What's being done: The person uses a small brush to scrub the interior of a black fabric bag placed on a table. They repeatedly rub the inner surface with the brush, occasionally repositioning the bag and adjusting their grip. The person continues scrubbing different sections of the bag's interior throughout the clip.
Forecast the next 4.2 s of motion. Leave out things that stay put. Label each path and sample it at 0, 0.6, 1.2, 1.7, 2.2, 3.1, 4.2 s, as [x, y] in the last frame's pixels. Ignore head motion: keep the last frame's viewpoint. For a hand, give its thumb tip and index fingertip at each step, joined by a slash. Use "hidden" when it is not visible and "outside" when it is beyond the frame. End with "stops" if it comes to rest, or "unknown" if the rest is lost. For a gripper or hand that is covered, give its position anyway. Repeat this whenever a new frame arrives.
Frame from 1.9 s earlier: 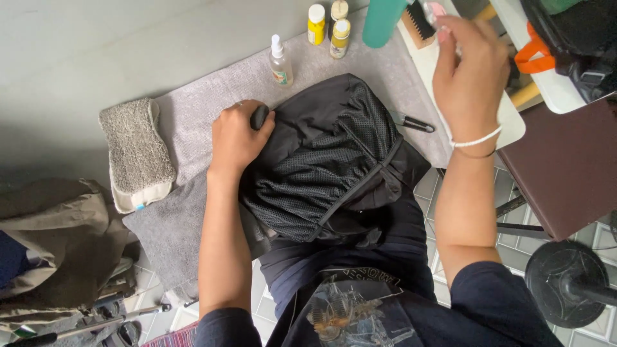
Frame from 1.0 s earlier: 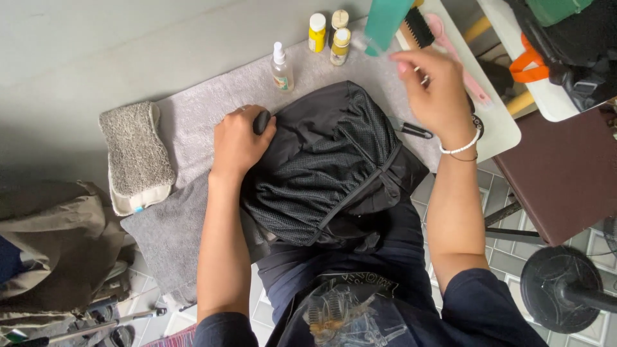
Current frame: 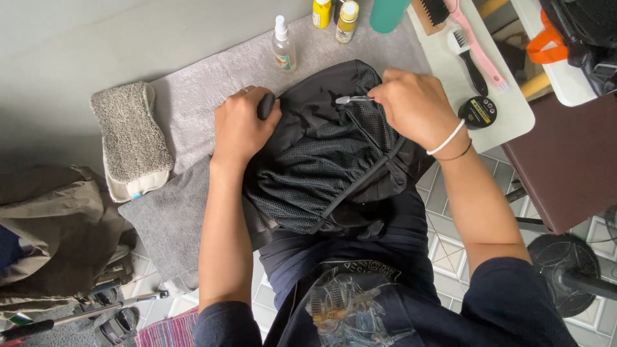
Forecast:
clear-handled toothbrush: [362, 98] [369, 93] [350, 74] [354, 89] [356, 96] [360, 93] [372, 106]
right hand: [382, 97]/[375, 106] [387, 75]/[374, 89] [363, 63]/[357, 64] [368, 83]/[369, 88] [368, 90]/[367, 93] [373, 79]/[369, 84] [388, 112]/[391, 122]

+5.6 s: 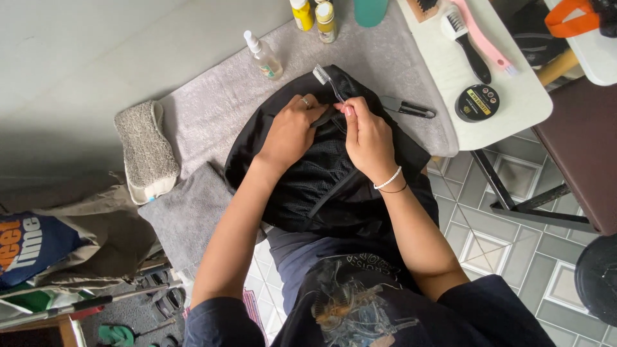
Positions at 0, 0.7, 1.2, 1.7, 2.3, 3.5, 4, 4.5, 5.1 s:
clear-handled toothbrush: [336, 92] [344, 89] [344, 89] [346, 88] [344, 90] hidden hidden hidden [344, 61]
dark gray oval scrubber: [322, 117] [329, 112] [289, 125] [305, 121] [313, 118] [263, 112] [262, 110] [260, 111] [257, 111]
black fabric bag with mesh pocket: [326, 156] [326, 155] [324, 155] [324, 155] [318, 156] [319, 149] stops
left hand: [311, 121]/[324, 115] [315, 120]/[330, 111] [274, 137]/[283, 132] [298, 131]/[300, 115] [301, 123]/[310, 107] [265, 102]/[258, 109] [264, 105]/[257, 103] [262, 104]/[255, 113] [260, 103]/[253, 111]
right hand: [348, 107]/[343, 111] [357, 105]/[349, 111] [357, 103]/[350, 112] [358, 104]/[349, 112] [353, 107]/[346, 113] outside unknown

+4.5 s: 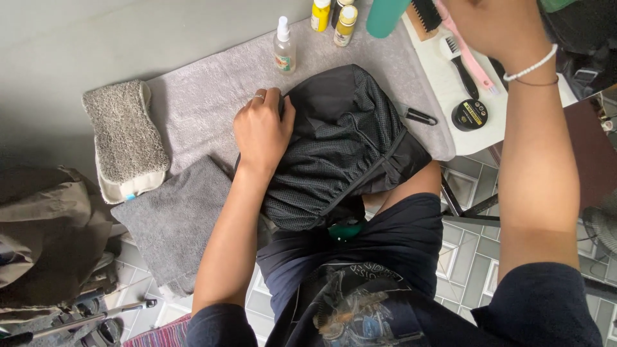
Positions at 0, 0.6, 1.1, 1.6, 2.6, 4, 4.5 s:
clear-handled toothbrush: hidden [367, 67] [366, 71] [363, 74] [358, 72] [362, 81] [349, 70]
right hand: outside/[475, 12] [381, 55]/[376, 58] [382, 58]/[389, 68] [376, 54]/[384, 70] [371, 63]/[378, 72] [377, 72]/[377, 75] [363, 61]/[363, 60]

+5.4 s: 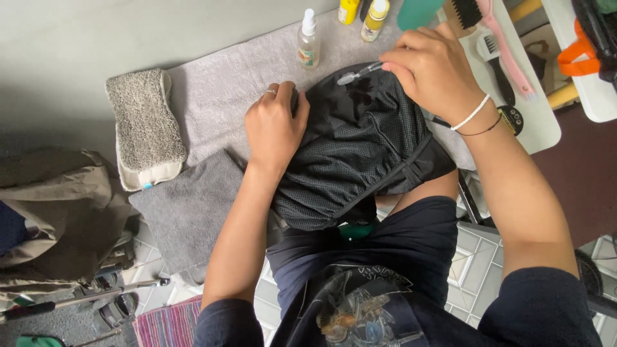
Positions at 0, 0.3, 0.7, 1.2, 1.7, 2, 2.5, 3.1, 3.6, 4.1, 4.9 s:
clear-handled toothbrush: [368, 69] [365, 76] [362, 77] [354, 72] [351, 81] [358, 73] [363, 93] [391, 110] [387, 102] [369, 105] [365, 111]
right hand: [384, 61]/[382, 63] [379, 68]/[378, 67] [376, 69]/[373, 70] [368, 65]/[367, 65] [361, 76]/[359, 74] [373, 68]/[371, 66] [372, 99]/[380, 100] [400, 117]/[407, 126] [403, 100]/[415, 100] [386, 107]/[394, 109] [376, 117]/[384, 125]

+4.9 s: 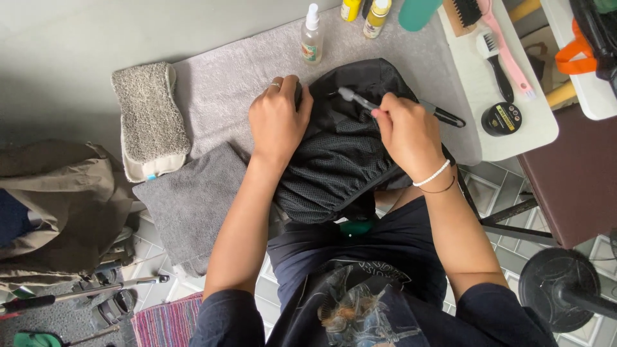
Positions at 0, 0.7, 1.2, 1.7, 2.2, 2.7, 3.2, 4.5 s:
clear-handled toothbrush: [367, 104] [375, 116] [390, 102] [401, 95] [405, 98] [394, 92] [401, 79] [400, 86]
dark gray oval scrubber: [298, 94] [299, 95] [299, 96] [298, 95] [359, 93] [373, 103] [364, 122] [341, 111]
left hand: [302, 88]/[295, 85] [304, 88]/[296, 85] [306, 90]/[298, 86] [307, 87]/[298, 87] [353, 95]/[359, 72] [363, 107]/[375, 102] [348, 125]/[354, 127] [327, 118]/[336, 103]
right hand: [378, 111]/[385, 119] [389, 123]/[396, 126] [405, 104]/[406, 108] [415, 97]/[427, 100] [398, 111]/[397, 114] [387, 108]/[392, 117] [385, 106]/[399, 111] [391, 114]/[399, 119]

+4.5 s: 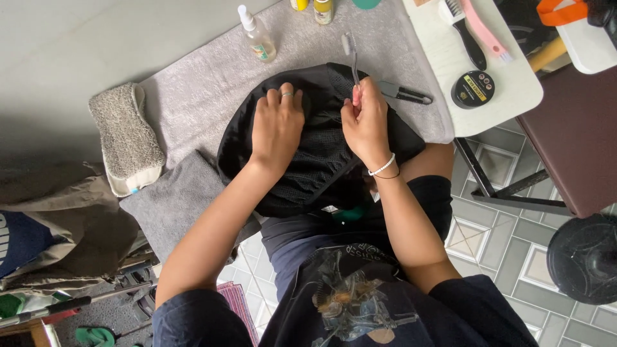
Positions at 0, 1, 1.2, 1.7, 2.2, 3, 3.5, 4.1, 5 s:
clear-handled toothbrush: [355, 69] [361, 66] [363, 65] [365, 67] [339, 83] [340, 82] [339, 79] [336, 78] [318, 89]
dark gray oval scrubber: [302, 103] [306, 105] [304, 105] [316, 111] [273, 57] [265, 58] stops
left hand: [288, 113]/[296, 96] [292, 107]/[296, 106] [286, 110]/[290, 113] [312, 116]/[319, 108] [277, 64]/[271, 57] [268, 65]/[269, 65] [267, 66]/[268, 67] [266, 64]/[268, 68] [264, 65]/[263, 72]
right hand: [351, 99]/[358, 104] [350, 99]/[358, 106] [351, 99]/[358, 105] [352, 101]/[358, 105] [343, 97]/[342, 81] [356, 97]/[351, 88] [354, 93]/[352, 88] [351, 91]/[354, 97] [334, 97]/[337, 103]

